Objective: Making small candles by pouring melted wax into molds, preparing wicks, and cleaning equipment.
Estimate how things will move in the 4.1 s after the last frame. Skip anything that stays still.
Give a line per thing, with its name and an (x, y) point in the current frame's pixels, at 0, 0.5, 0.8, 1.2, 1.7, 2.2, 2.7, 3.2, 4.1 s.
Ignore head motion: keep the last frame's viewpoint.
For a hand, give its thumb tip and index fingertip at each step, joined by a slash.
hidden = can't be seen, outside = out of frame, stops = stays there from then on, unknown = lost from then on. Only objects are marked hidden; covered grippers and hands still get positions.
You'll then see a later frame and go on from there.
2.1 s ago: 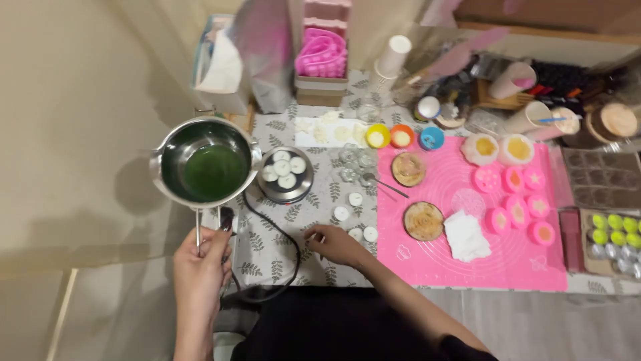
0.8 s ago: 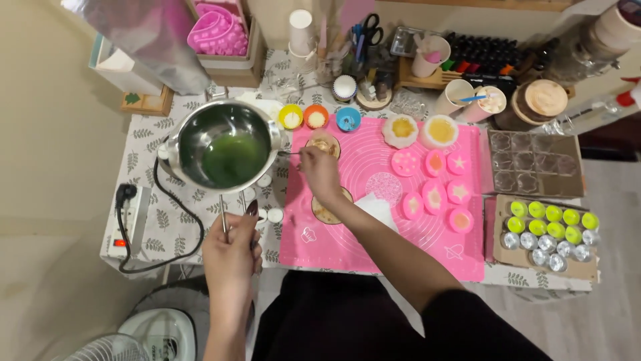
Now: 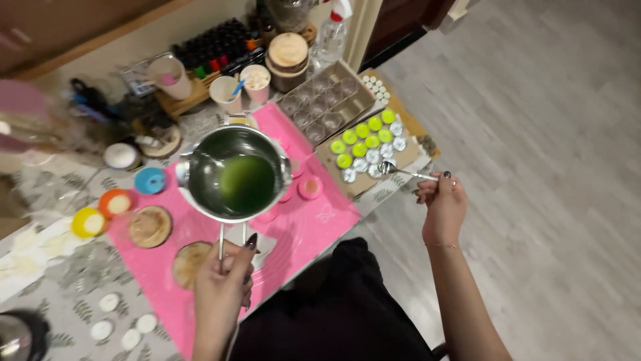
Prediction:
steel wax melting pot: (233, 173) (319, 153) (322, 165) (337, 157) (366, 137) (377, 124) (370, 121) (369, 120) (393, 112)
small metal spoon: (409, 173) (428, 115) (406, 123) (358, 150) (377, 148) (396, 134) (417, 125) (419, 123) (397, 132)
left hand: (248, 250)/(246, 258) (343, 207)/(344, 218) (347, 215)/(347, 224) (359, 209)/(359, 217) (378, 188)/(373, 196) (389, 172)/(385, 179) (384, 167)/(379, 173) (383, 168)/(380, 173) (399, 160)/(395, 165)
right hand: (445, 174)/(433, 175) (473, 100)/(461, 104) (444, 103)/(436, 107) (391, 127)/(383, 131) (406, 127)/(398, 131) (431, 114)/(424, 118) (451, 106)/(442, 111) (452, 111)/(443, 113) (428, 109)/(421, 112)

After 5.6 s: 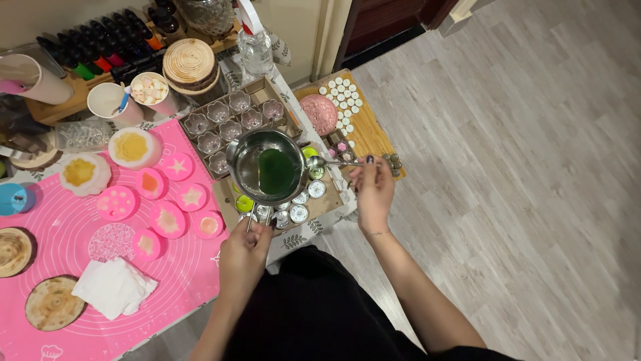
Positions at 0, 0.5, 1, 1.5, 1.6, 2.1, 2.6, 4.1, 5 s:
steel wax melting pot: (267, 166) (274, 169) (268, 167) (263, 166) (264, 166) (275, 164) (283, 164) (241, 178) (184, 212)
small metal spoon: (340, 163) (307, 178) (335, 161) (339, 169) (340, 168) (316, 163) (320, 169) (293, 166) (246, 201)
left hand: (268, 230)/(263, 236) (271, 230)/(266, 236) (268, 228)/(263, 234) (264, 228)/(260, 231) (265, 227)/(260, 233) (274, 226)/(268, 231) (280, 225)/(273, 230) (250, 242)/(245, 250) (191, 278)/(186, 288)
right hand: (372, 160)/(362, 162) (329, 167)/(321, 169) (360, 154)/(352, 157) (358, 172)/(352, 168) (356, 172)/(351, 169) (337, 160)/(331, 157) (347, 162)/(340, 164) (324, 155)/(314, 159) (267, 186)/(262, 189)

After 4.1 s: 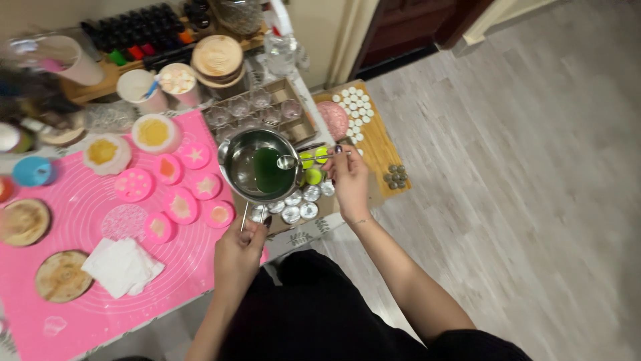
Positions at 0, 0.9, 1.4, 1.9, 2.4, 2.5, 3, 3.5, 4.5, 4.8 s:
steel wax melting pot: (259, 165) (202, 194) (195, 199) (199, 204) (207, 204) (207, 203) (196, 207) stops
small metal spoon: (309, 158) (261, 189) (280, 201) (282, 197) (247, 205) (253, 204) (278, 199) (279, 201) (265, 201) (277, 204)
left hand: (263, 228)/(258, 235) (204, 258)/(198, 268) (199, 261)/(192, 271) (204, 267)/(198, 277) (210, 268)/(205, 277) (210, 267)/(205, 276) (203, 268)/(196, 278) (208, 268)/(202, 278) (206, 267)/(201, 275) (204, 266)/(197, 276)
right hand: (340, 149)/(330, 153) (282, 177)/(277, 180) (304, 191)/(297, 194) (308, 189)/(300, 193) (266, 191)/(260, 196) (272, 192)/(265, 196) (301, 188)/(294, 192) (300, 193)/(293, 196) (288, 189)/(280, 192) (300, 194)/(292, 198)

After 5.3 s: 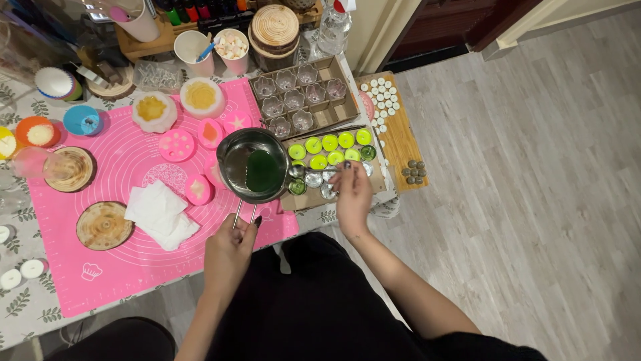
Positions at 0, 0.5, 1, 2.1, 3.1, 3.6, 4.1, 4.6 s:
steel wax melting pot: (254, 165) (262, 166) (251, 166) (267, 161) (263, 160) (264, 159) (281, 158) (276, 161)
small metal spoon: (319, 170) (293, 173) (312, 174) (307, 160) (337, 170) (334, 175) (313, 156) (315, 167)
left hand: (253, 226)/(246, 235) (259, 227)/(252, 234) (252, 225)/(244, 234) (262, 224)/(256, 231) (262, 220)/(254, 228) (263, 221)/(256, 228) (275, 220)/(268, 226) (272, 222)/(265, 228)
right hand: (348, 167)/(339, 168) (311, 162)/(303, 166) (339, 163)/(331, 166) (332, 158)/(322, 156) (362, 163)/(353, 166) (353, 174)/(345, 174) (335, 158)/(326, 157) (340, 162)/(332, 163)

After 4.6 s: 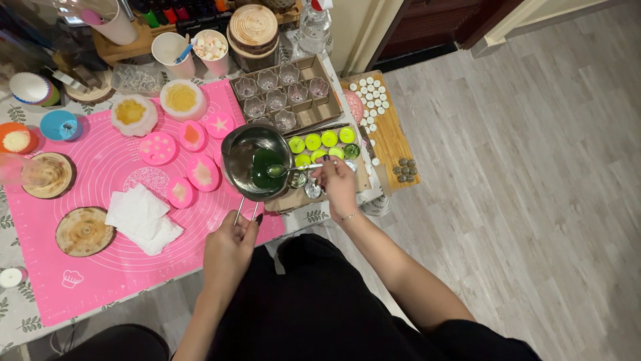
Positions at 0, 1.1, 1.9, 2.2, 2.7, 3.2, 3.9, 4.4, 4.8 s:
steel wax melting pot: (257, 162) (256, 163) (248, 164) (243, 163) (254, 162) (266, 163) (255, 163) (253, 159) (260, 158)
small metal spoon: (299, 167) (302, 165) (311, 166) (322, 173) (314, 163) (300, 168) (323, 171) (326, 167) (299, 157)
right hand: (325, 162)/(317, 163) (331, 160)/(321, 160) (338, 156)/(329, 160) (347, 166)/(337, 171) (345, 160)/(337, 160) (317, 155)/(310, 160) (346, 170)/(338, 171) (351, 160)/(342, 163) (324, 150)/(314, 151)

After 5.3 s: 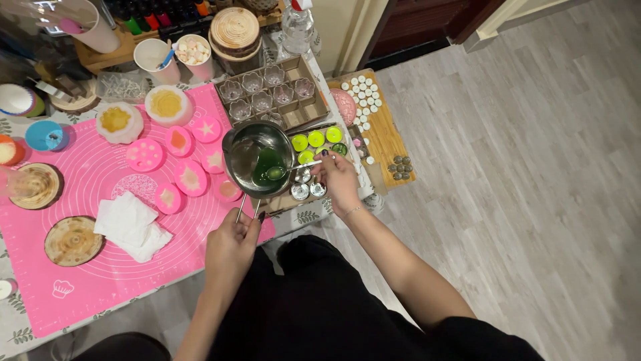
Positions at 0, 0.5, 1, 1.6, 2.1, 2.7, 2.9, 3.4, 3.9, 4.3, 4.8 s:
steel wax melting pot: (258, 159) (253, 159) (254, 158) (274, 156) (258, 157) (261, 158) (268, 158) (271, 160) (258, 164) (261, 162) (268, 161)
small metal spoon: (297, 167) (327, 168) (330, 164) (304, 163) (327, 164) (329, 156) (307, 153) (301, 168) (326, 168) (329, 168) (300, 164)
left hand: (257, 221)/(250, 228) (253, 219)/(245, 226) (254, 220)/(248, 228) (269, 215)/(262, 220) (259, 217)/(251, 224) (261, 219)/(254, 226) (266, 219)/(258, 226) (268, 219)/(260, 224) (258, 223)/(250, 231) (260, 222)/(253, 231) (265, 221)/(257, 227)
right hand: (323, 156)/(315, 159) (353, 160)/(342, 165) (355, 159)/(346, 161) (325, 152)/(317, 156) (354, 156)/(344, 160) (360, 149)/(349, 153) (331, 148)/(322, 147) (324, 156)/(316, 160) (351, 161)/(342, 165) (350, 168)/(340, 168) (316, 156)/(308, 158)

